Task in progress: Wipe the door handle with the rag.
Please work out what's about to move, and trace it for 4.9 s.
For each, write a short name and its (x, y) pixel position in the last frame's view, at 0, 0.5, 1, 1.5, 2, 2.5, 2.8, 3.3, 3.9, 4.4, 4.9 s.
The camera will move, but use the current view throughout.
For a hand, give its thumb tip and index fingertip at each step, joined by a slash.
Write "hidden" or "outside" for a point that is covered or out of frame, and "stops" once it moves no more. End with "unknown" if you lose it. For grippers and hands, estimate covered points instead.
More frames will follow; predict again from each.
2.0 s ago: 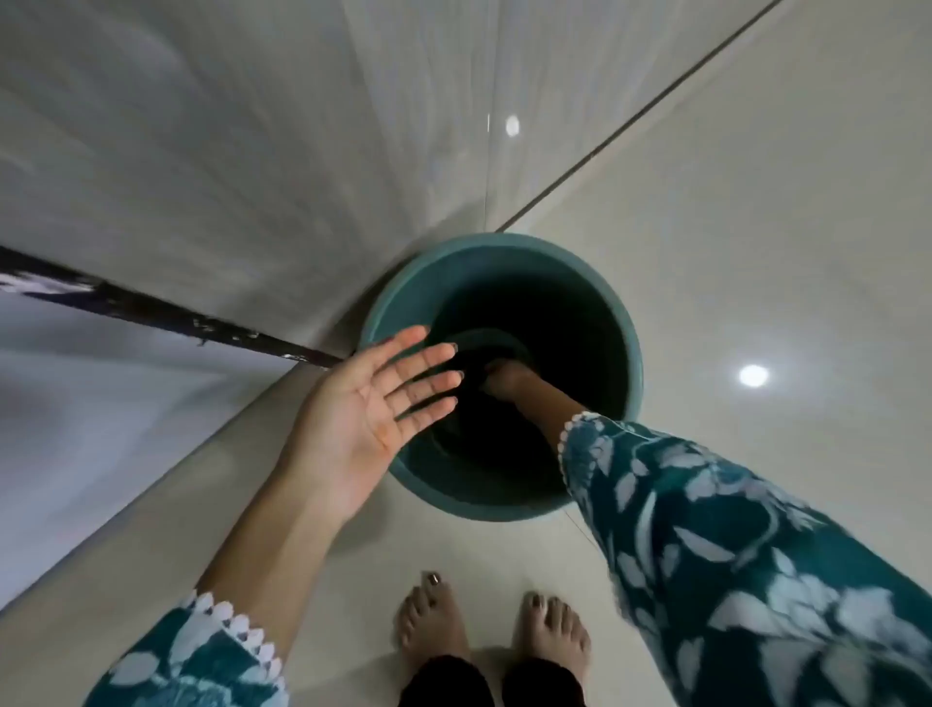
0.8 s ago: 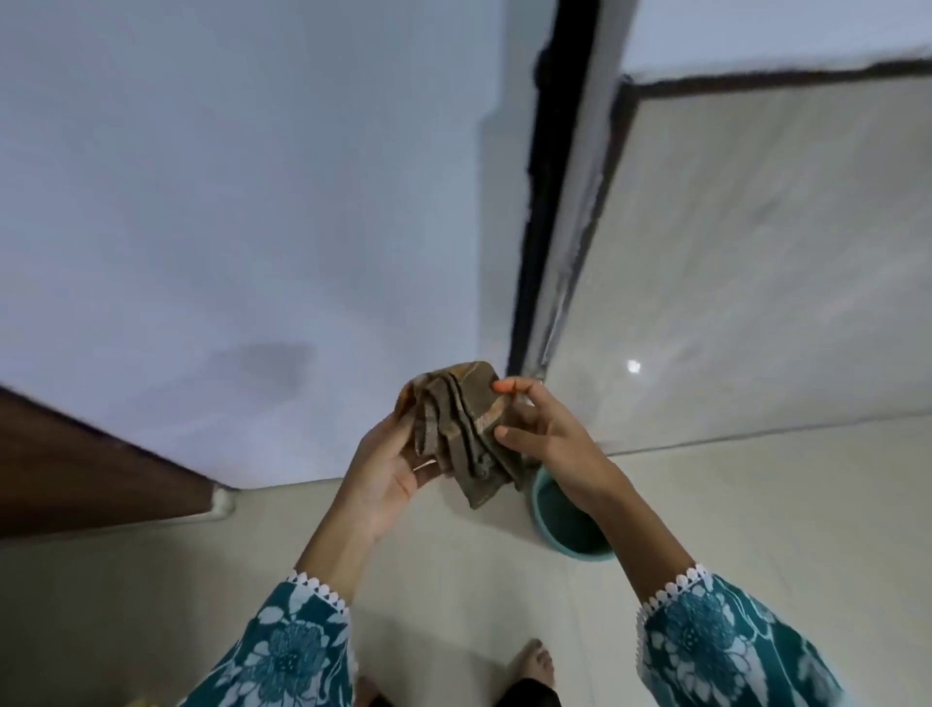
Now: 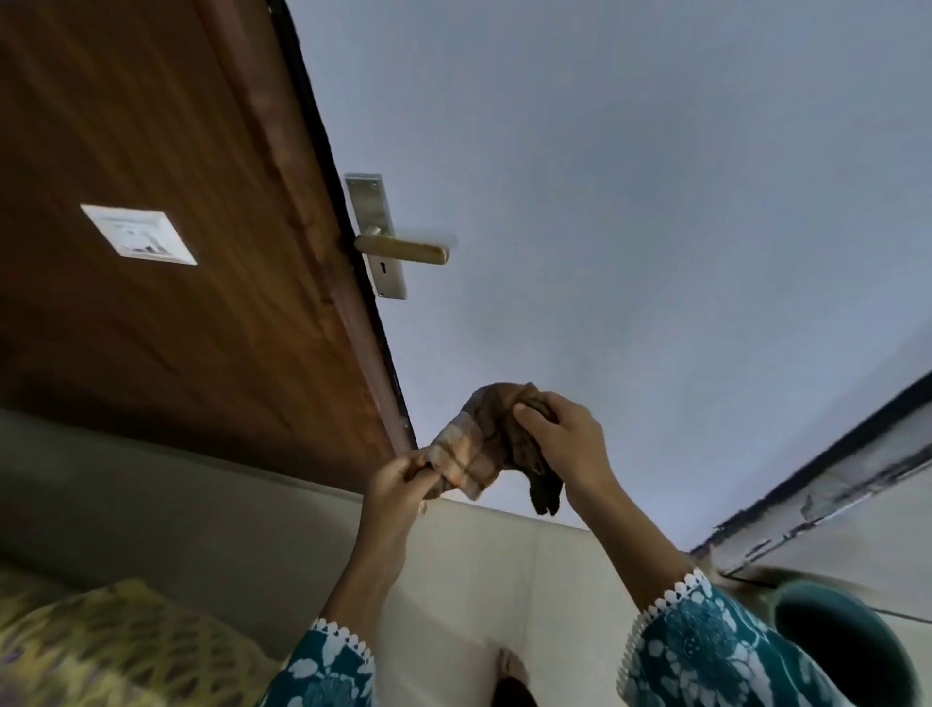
brown plaid rag: (492, 434) (435, 340) (418, 320) (417, 258) (396, 232) (410, 225) (382, 226) (389, 230) (393, 226) (416, 228) (440, 249)
left hand: (438, 464)/(445, 473) (397, 343)/(418, 341) (404, 289)/(408, 293) (294, 226)/(308, 214) (249, 172)/(236, 125) (273, 159)/(242, 102) (277, 162)/(243, 107) stops
right hand: (521, 404)/(515, 413) (397, 358)/(383, 349) (413, 297)/(407, 295) (428, 256)/(418, 221) (364, 262)/(361, 237) (391, 248)/(378, 233) (347, 241)/(343, 241) (355, 246)/(351, 246) (360, 241)/(365, 235) (386, 248)/(383, 238) (446, 261)/(427, 243)

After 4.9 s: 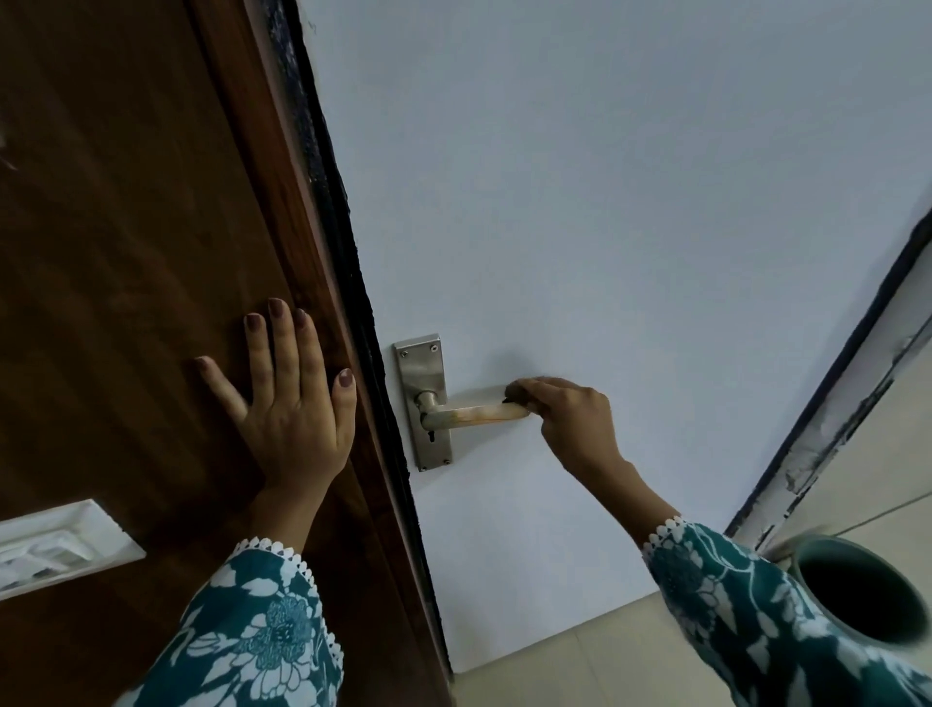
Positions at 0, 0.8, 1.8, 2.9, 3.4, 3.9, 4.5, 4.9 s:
brown plaid rag: (527, 392) (520, 445) (419, 470) (416, 457) (412, 450) (560, 451) (504, 379) (478, 386)
right hand: (538, 402)/(508, 391) (540, 411)/(540, 391) (443, 438)/(426, 431) (434, 443)/(412, 435) (432, 439)/(408, 421) (579, 421)/(579, 406) (494, 407)/(462, 391) (448, 418)/(433, 407)

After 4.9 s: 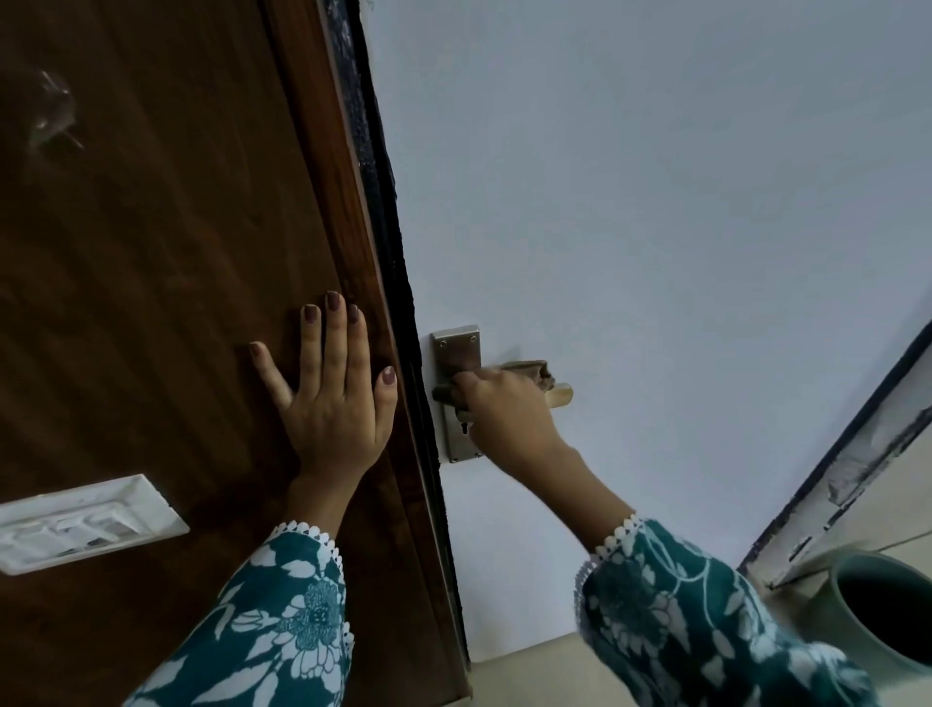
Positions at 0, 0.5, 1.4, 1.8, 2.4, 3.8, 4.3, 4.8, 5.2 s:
brown plaid rag: (517, 379) (509, 391) (498, 385) (517, 380) (486, 384) (498, 385) (555, 386) (546, 379) (603, 419)
left hand: (380, 360)/(348, 305) (381, 361)/(346, 305) (382, 363)/(350, 308) (381, 364)/(351, 310) (381, 364)/(351, 309) (404, 368)/(368, 316) stops
right hand: (485, 411)/(469, 399) (464, 424)/(448, 414) (448, 435)/(449, 399) (498, 406)/(501, 370) (477, 402)/(459, 382) (459, 404)/(445, 381) (547, 391)/(545, 369) (531, 392)/(527, 371) (604, 408)/(620, 382)

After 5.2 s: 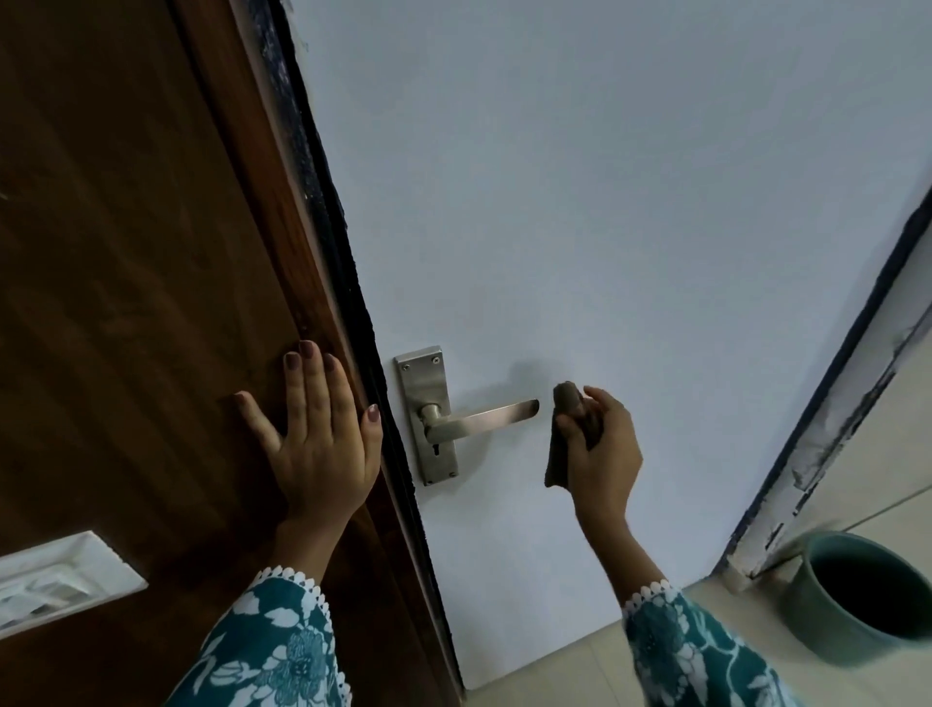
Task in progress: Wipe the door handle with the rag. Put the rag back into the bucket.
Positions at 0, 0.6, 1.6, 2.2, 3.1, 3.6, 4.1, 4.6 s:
brown plaid rag: (569, 429) (486, 456) (519, 392) (453, 411) (442, 447) (417, 454) (565, 478) (828, 452)
left hand: (366, 397)/(325, 351) (367, 398)/(326, 350) (365, 398)/(326, 352) (366, 401)/(328, 355) (365, 398)/(326, 352) (363, 398)/(322, 351) (521, 469)/(495, 419) (782, 420)/(791, 426)
right hand: (570, 418)/(583, 391) (486, 437)/(497, 430) (511, 370)/(515, 353) (465, 420)/(468, 394) (466, 415)/(456, 405) (406, 442)/(429, 428) (575, 453)/(566, 448) (902, 408)/(885, 401)

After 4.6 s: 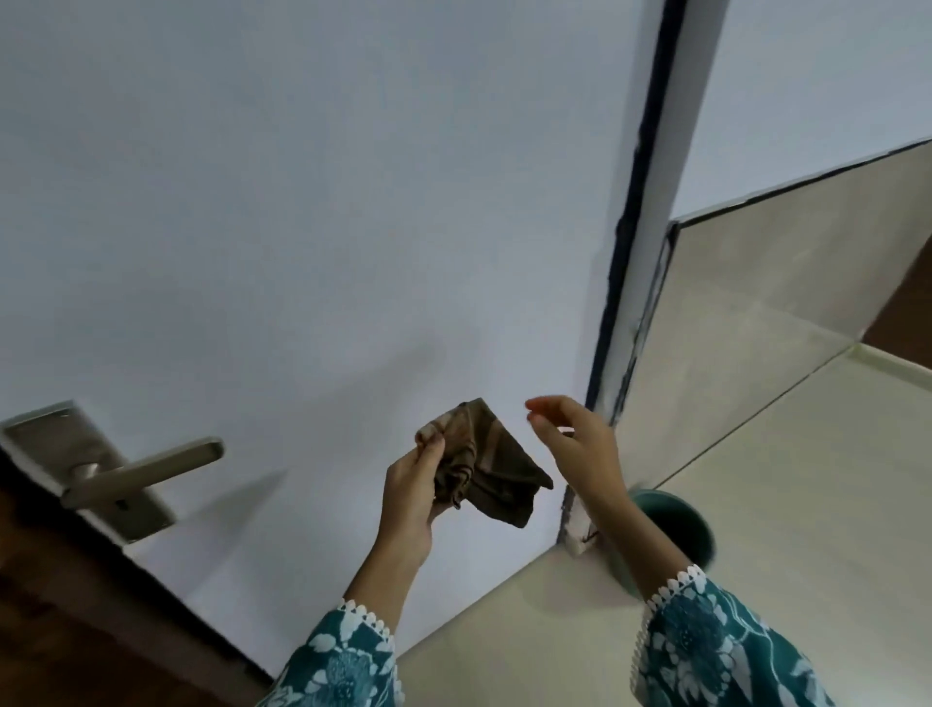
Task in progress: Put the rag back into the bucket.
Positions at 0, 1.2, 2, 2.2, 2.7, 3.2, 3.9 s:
brown plaid rag: (484, 461) (559, 420) (540, 418) (542, 412) (574, 458) (631, 437) (740, 444)
left hand: (443, 436)/(460, 438) (515, 381)/(523, 390) (536, 351)/(535, 380) (521, 371)/(532, 367) (557, 424)/(561, 426) (585, 404)/(610, 398) (723, 440)/(705, 431)
right hand: (537, 414)/(525, 409) (560, 396)/(555, 396) (529, 366)/(518, 408) (562, 375)/(559, 351) (581, 425)/(569, 421) (660, 412)/(644, 398) (751, 439)/(742, 437)

